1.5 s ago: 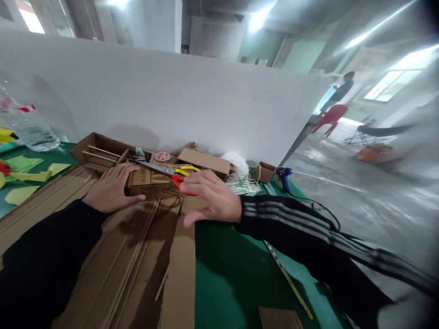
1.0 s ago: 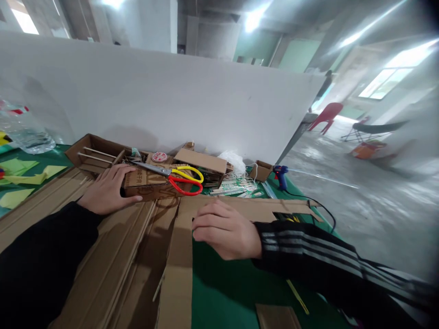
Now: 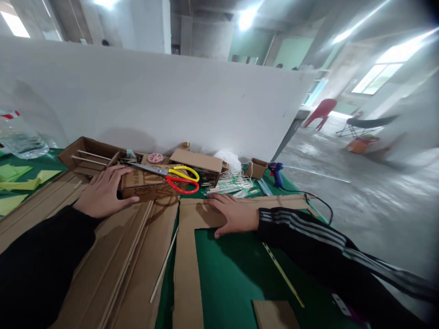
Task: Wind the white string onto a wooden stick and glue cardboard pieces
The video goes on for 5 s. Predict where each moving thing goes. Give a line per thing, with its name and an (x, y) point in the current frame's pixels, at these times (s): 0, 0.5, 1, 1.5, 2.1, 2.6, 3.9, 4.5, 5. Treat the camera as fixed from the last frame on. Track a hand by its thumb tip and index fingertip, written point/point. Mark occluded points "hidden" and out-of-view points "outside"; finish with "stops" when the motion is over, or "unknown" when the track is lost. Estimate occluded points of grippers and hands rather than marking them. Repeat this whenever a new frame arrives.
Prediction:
scissors with red and yellow handles: (167, 174) (167, 174) (167, 174) (167, 174) (152, 168) stops
small open cardboard cube: (257, 168) (257, 168) (257, 168) (257, 168) (257, 168) (257, 168) (257, 168) (256, 157) (248, 165)
left hand: (138, 195)/(130, 169) (139, 194)/(133, 167) (140, 195)/(134, 167) (139, 194)/(133, 168) (138, 194)/(129, 171) (137, 194)/(129, 172) (195, 254)/(205, 250) (191, 250)/(202, 245) (187, 250)/(198, 245)
right hand: (216, 238)/(205, 202) (225, 228)/(223, 234) (215, 211)/(215, 214) (178, 198)/(177, 172) (164, 191)/(158, 163) (172, 189)/(168, 168) (281, 194)/(280, 197) (256, 162)/(257, 164) (244, 163)/(245, 159)

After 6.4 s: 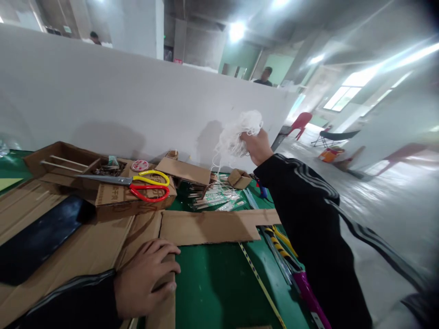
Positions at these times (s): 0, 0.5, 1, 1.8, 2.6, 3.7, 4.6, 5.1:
tangled bundle of white string: (240, 133) (213, 172) (214, 174) (227, 158) (218, 310) (246, 249) stops
wooden stick wound with white string: hidden hidden hidden (208, 145) (180, 243) (195, 250) (193, 235) (183, 237)
left hand: (168, 282)/(178, 277) (167, 281)/(180, 275) (166, 281)/(180, 275) (167, 282)/(178, 277) (188, 231)/(194, 245) (193, 235)/(206, 259) (204, 254)/(207, 247) (202, 254)/(200, 245)
right hand: (240, 135)/(238, 127) (216, 178)/(215, 173) (214, 182)/(213, 178) (225, 159)/(228, 155) (213, 296)/(200, 302) (199, 296)/(192, 302) (227, 251)/(223, 273) (220, 260)/(218, 269)

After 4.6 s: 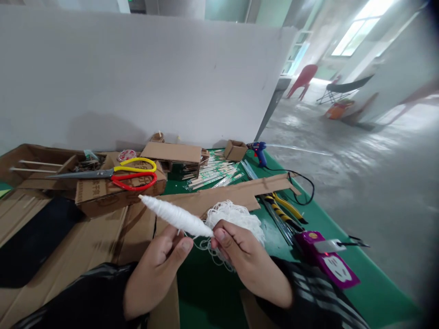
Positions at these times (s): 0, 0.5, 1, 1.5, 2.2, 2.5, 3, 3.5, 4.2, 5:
wooden stick wound with white string: (178, 218) (168, 221) (164, 226) (163, 233) (159, 233) (155, 241) (156, 241) (159, 241) (163, 233) (190, 250)
left hand: (191, 235)/(198, 226) (188, 235)/(191, 226) (188, 234)/(189, 226) (187, 238)/(191, 232) (188, 239)/(192, 234) (195, 244)/(197, 248) (196, 244)/(194, 238) (193, 246)/(193, 236) (189, 239)/(189, 229) (198, 255)/(203, 260)
right hand: (216, 228)/(214, 250) (208, 238)/(210, 246) (210, 239)/(211, 246) (211, 236)/(212, 246) (208, 245)/(209, 244) (210, 242)/(209, 248) (208, 246)/(207, 243) (213, 242)/(213, 248) (212, 240)/(212, 245) (204, 270)/(207, 231)

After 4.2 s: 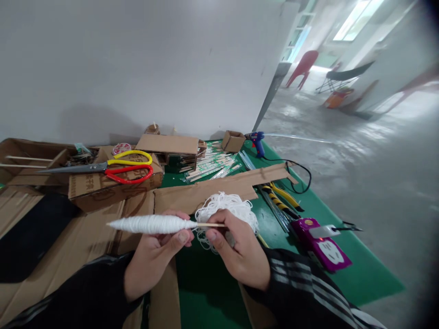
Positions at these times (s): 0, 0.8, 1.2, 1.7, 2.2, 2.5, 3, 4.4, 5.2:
tangled bundle of white string: (226, 213) (226, 213) (226, 213) (227, 221) (224, 227) (218, 227) (211, 229) stops
wooden stick wound with white string: (159, 224) (187, 240) (183, 237) (194, 224) (191, 221) (190, 220) (188, 220) (186, 216) (172, 227)
left hand: (186, 229)/(186, 219) (195, 244)/(200, 248) (201, 240)/(200, 226) (208, 226)/(207, 225) (200, 224)/(200, 227) (211, 224)/(212, 222) (202, 229)/(206, 228) (198, 220)/(209, 215) (190, 229)/(165, 243)
right hand: (209, 229)/(210, 234) (201, 258)/(204, 221) (213, 224)/(209, 217) (215, 215)/(216, 211) (220, 213)/(225, 220) (213, 213)/(214, 215) (219, 208)/(218, 207) (215, 212)/(219, 213) (213, 210)/(217, 214)

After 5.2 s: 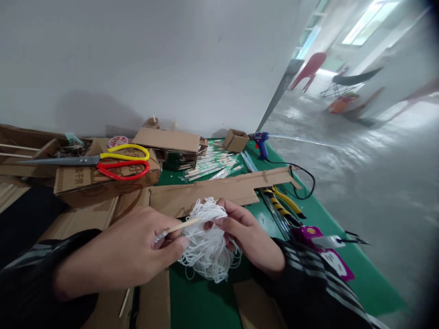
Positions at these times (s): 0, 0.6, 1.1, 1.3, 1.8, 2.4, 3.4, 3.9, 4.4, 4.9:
wooden stick wound with white string: (167, 233) (176, 233) (179, 232) (176, 225) (183, 231) (183, 235) (179, 236) (184, 246) (187, 248) (175, 233)
left hand: (186, 236)/(158, 251) (196, 231)/(207, 222) (200, 226)/(198, 237) (195, 223)/(185, 239) (199, 236)/(191, 237) (201, 248)/(194, 240) (198, 235)/(186, 247) (207, 263)/(194, 245) (210, 270)/(197, 248) (201, 263)/(189, 249)
right hand: (213, 216)/(216, 220) (212, 221)/(215, 224) (217, 220)/(210, 221) (214, 222)/(204, 227) (214, 214)/(207, 218) (209, 232)/(205, 238) (207, 250)/(202, 260) (199, 257)/(190, 250) (201, 273)/(201, 272) (203, 236)/(204, 243)

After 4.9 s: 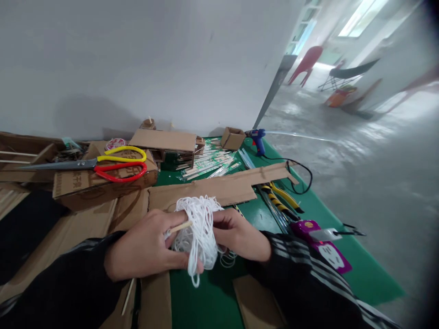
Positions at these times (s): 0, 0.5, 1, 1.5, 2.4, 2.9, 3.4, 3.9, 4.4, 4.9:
tangled bundle of white string: (199, 233) (196, 231) (192, 227) (189, 221) (192, 220) stops
wooden stick wound with white string: (172, 231) (167, 230) (165, 227) (165, 225) (178, 214) (172, 206) (174, 212) (174, 211) (174, 210) (170, 214)
left hand: (198, 259)/(186, 247) (197, 273)/(205, 213) (177, 250)/(195, 197) (192, 234)/(190, 188) (196, 232)/(197, 203) (193, 217)/(193, 196) (197, 227)/(195, 199) (193, 221)/(190, 201) (195, 227)/(192, 201) (191, 221)/(191, 195)
right hand: (199, 233)/(201, 240) (213, 211)/(215, 224) (216, 212)/(216, 224) (210, 236)/(197, 205) (204, 224)/(194, 202) (205, 217)/(199, 205) (199, 223)/(198, 217) (199, 222)/(202, 221) (198, 223)/(199, 224) (203, 226)/(206, 225)

